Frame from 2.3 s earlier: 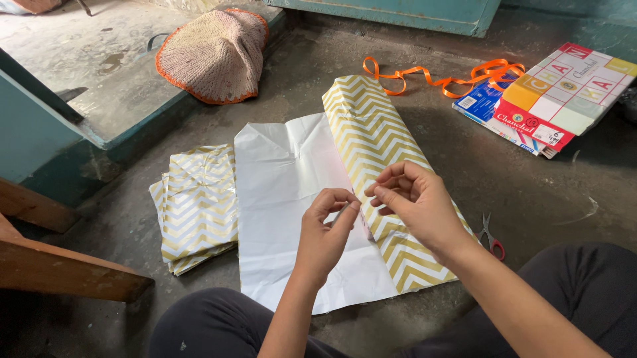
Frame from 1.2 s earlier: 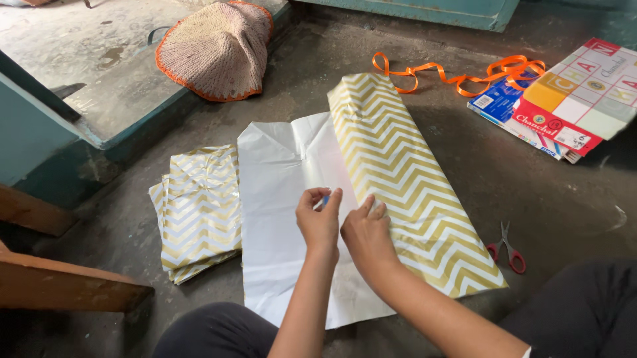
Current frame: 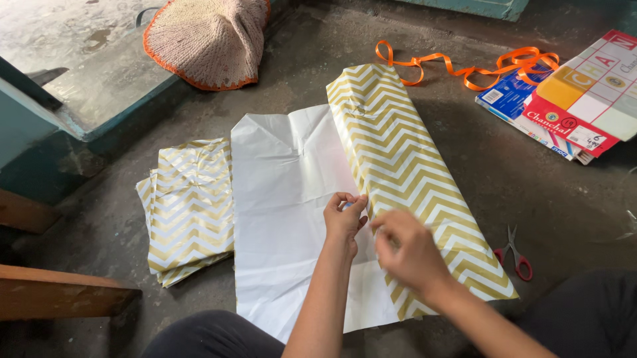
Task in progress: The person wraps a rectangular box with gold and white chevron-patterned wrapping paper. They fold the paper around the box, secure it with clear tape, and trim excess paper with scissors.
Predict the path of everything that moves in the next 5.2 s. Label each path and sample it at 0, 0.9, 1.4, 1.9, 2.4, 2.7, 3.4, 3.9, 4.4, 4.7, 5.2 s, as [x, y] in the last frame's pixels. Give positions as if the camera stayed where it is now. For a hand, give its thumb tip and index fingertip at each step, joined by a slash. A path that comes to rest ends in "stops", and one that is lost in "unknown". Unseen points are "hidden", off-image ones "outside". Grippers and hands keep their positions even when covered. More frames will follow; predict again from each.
small roll of clear tape: [347, 206] [354, 212] [354, 223] [354, 220] [355, 220] [346, 219] [348, 218] [351, 218] stops
left hand: [366, 197]/[353, 202] [367, 206]/[359, 207] [363, 209]/[367, 214] [361, 209]/[359, 208] [360, 209]/[352, 208] [360, 211]/[352, 211] [365, 211]/[357, 211] [368, 210]/[361, 212] stops
right hand: [382, 238]/[377, 231] [366, 199]/[368, 202] [370, 201]/[371, 204] [371, 204]/[376, 211] [367, 206]/[376, 213] [366, 207]/[376, 213] [367, 212]/[369, 216] [370, 212]/[372, 214] [371, 209]/[380, 191] stops

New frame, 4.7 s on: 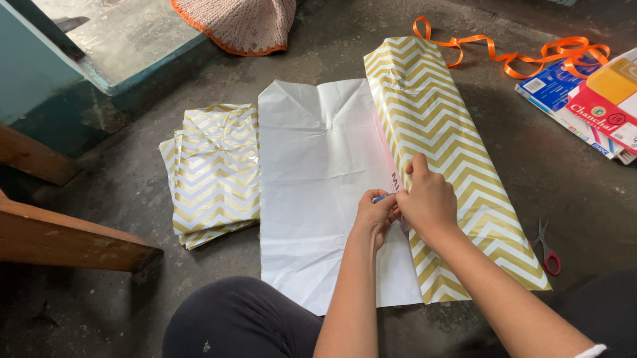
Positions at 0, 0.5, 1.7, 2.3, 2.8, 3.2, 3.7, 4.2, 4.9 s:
red-handled scissors: [543, 246] [543, 246] [543, 246] [532, 239] [535, 233] [518, 193] [407, 227] [399, 221] [401, 225]
left hand: [401, 192]/[388, 192] [401, 193]/[387, 193] [397, 191]/[385, 192] [403, 193]/[398, 192] [390, 191]/[394, 193] [396, 193]/[388, 192] [397, 194]/[387, 190] [395, 192]/[397, 186] [394, 194]/[400, 185]
right hand: [404, 189]/[414, 170] [405, 190]/[412, 174] [521, 206]/[541, 203] [525, 249]/[539, 254] [530, 242]/[546, 244] [514, 201]/[507, 207] [398, 217]/[411, 248] [395, 218]/[405, 242] [397, 227]/[404, 243]

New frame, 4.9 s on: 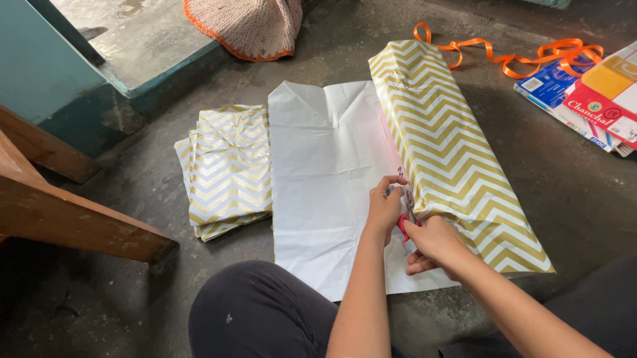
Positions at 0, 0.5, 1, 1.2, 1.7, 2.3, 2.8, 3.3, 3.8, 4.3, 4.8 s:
gold and white chevron wrapping paper sheet: [406, 167] [406, 167] [406, 167] [406, 167] [406, 167] [406, 167] [409, 166] [410, 166] [412, 162] [426, 173] [436, 178]
pink Mishti box: [399, 166] [399, 166] [399, 166] [399, 166] [399, 166] [399, 166] [409, 170] [408, 171] [407, 167] [435, 180] [443, 179]
small roll of clear tape: [390, 192] [387, 192] [386, 192] [388, 192] [388, 192] [391, 197] [399, 195] [408, 192] [416, 190] [489, 208] [436, 200]
red-handled scissors: [407, 217] [404, 216] [404, 215] [405, 215] [405, 214] [412, 226] [419, 249] [443, 269] [504, 135] [481, 115] [473, 119]
left hand: [399, 190]/[405, 182] [399, 192]/[406, 183] [398, 190]/[405, 186] [398, 190]/[405, 187] [400, 193]/[404, 182] [396, 198]/[404, 183] [405, 214]/[422, 192] [402, 209]/[416, 192] [422, 191]/[421, 175] [487, 205]/[473, 187] [440, 196]/[427, 175]
right hand: [404, 221]/[410, 238] [401, 217]/[406, 234] [401, 214]/[409, 231] [403, 216]/[411, 231] [401, 214]/[413, 235] [402, 228]/[415, 245] [412, 248]/[420, 262] [443, 281]/[469, 286] [495, 137]/[498, 161] [475, 122]/[485, 137] [466, 129]/[480, 122]

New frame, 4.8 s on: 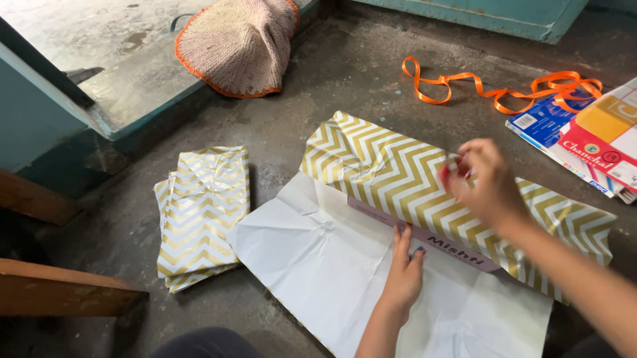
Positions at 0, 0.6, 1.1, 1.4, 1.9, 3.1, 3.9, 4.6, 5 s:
pink Mishti box: [421, 235] [424, 226] [416, 224] [418, 225] [418, 221] [430, 233] stops
small roll of clear tape: [417, 254] [382, 250] [354, 247] [303, 258] [284, 265] [372, 286] [377, 285] [404, 321] [405, 327]
red-handled scissors: [448, 174] [371, 224] [381, 210] [395, 235] [427, 240] [447, 298] [427, 317] [415, 323] [413, 328]
left hand: [421, 249]/[408, 224] [402, 249]/[392, 239] [358, 241]/[358, 234] [302, 254]/[302, 247] [274, 256]/[282, 252] [360, 292]/[355, 255] [377, 289]/[355, 259] [409, 310]/[405, 299] [401, 305]/[400, 307]
right hand: [445, 181]/[459, 173] [375, 236]/[385, 232] [382, 228]/[390, 218] [396, 251]/[414, 251] [428, 253]/[446, 259] [448, 317]/[458, 300] [407, 322]/[429, 305] [418, 341]/[428, 318] [417, 346]/[422, 322]

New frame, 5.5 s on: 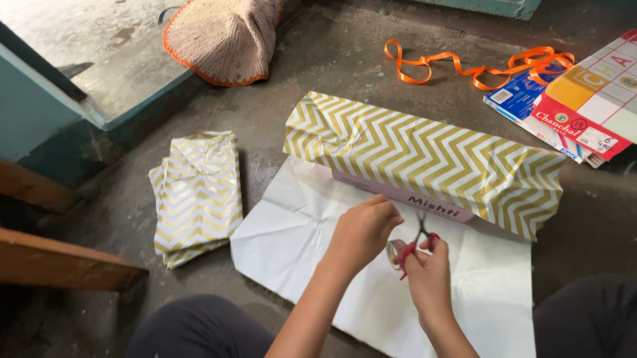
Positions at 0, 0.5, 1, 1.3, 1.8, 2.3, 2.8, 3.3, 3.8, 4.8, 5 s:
small roll of clear tape: [397, 253] [406, 218] [403, 214] [401, 215] [396, 214] [395, 210] [395, 205] [396, 204] [402, 201] [400, 199] [395, 201]
red-handled scissors: [420, 239] [419, 221] [398, 222] [393, 220] [388, 219] [388, 215] [389, 214] [391, 215] [408, 213] [411, 205] [410, 208]
left hand: [401, 220]/[394, 221] [407, 196]/[405, 193] [403, 184]/[404, 177] [399, 185]/[402, 182] [398, 185]/[398, 185] [398, 181]/[399, 182] [400, 178]/[401, 178] [400, 174]/[405, 165] [402, 176]/[407, 167] [398, 193]/[385, 185] [399, 198]/[395, 193]
right hand: [399, 244]/[418, 243] [403, 230]/[427, 227] [394, 225]/[411, 217] [392, 224]/[406, 216] [388, 223]/[399, 213] [388, 218]/[400, 211] [391, 218]/[400, 209] [391, 215]/[402, 200] [399, 216]/[416, 205] [397, 214]/[420, 202] [397, 217]/[419, 201]

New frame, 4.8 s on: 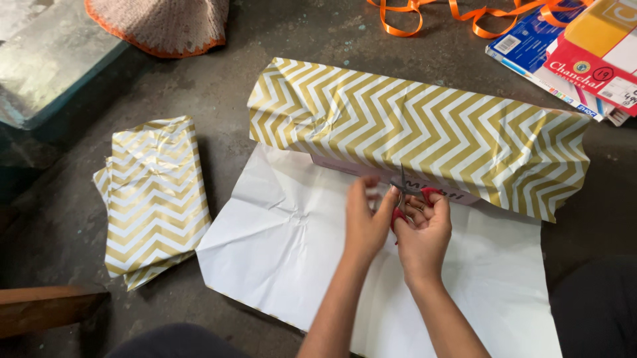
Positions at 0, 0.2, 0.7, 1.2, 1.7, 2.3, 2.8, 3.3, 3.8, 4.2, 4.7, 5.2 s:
small roll of clear tape: [395, 193] [389, 195] [389, 194] [390, 192] [386, 197] [386, 199] [394, 205] [405, 205] [386, 202] [386, 247] [386, 333] [388, 314]
red-handled scissors: [408, 199] [408, 202] [433, 223] [423, 209] [419, 210] [423, 207] [426, 217] [452, 254] [464, 234] [459, 275] [431, 321] [446, 309]
left hand: [392, 188]/[377, 177] [394, 193]/[389, 183] [387, 192]/[393, 183] [396, 197]/[386, 180] [394, 199]/[389, 177] [394, 200]/[392, 179] [399, 206]/[395, 179] [411, 205]/[396, 177] [399, 212]/[360, 171] [402, 280]/[360, 195] [399, 315]/[393, 258] [402, 351]/[399, 283]
right hand: [393, 211]/[419, 194] [393, 215]/[418, 193] [415, 233]/[449, 252] [408, 214]/[442, 228] [404, 219]/[444, 227] [415, 220]/[452, 227] [420, 234]/[455, 235] [446, 282]/[493, 276] [460, 254]/[496, 251] [428, 296]/[447, 255] [392, 328]/[415, 300] [412, 314]/[428, 287]

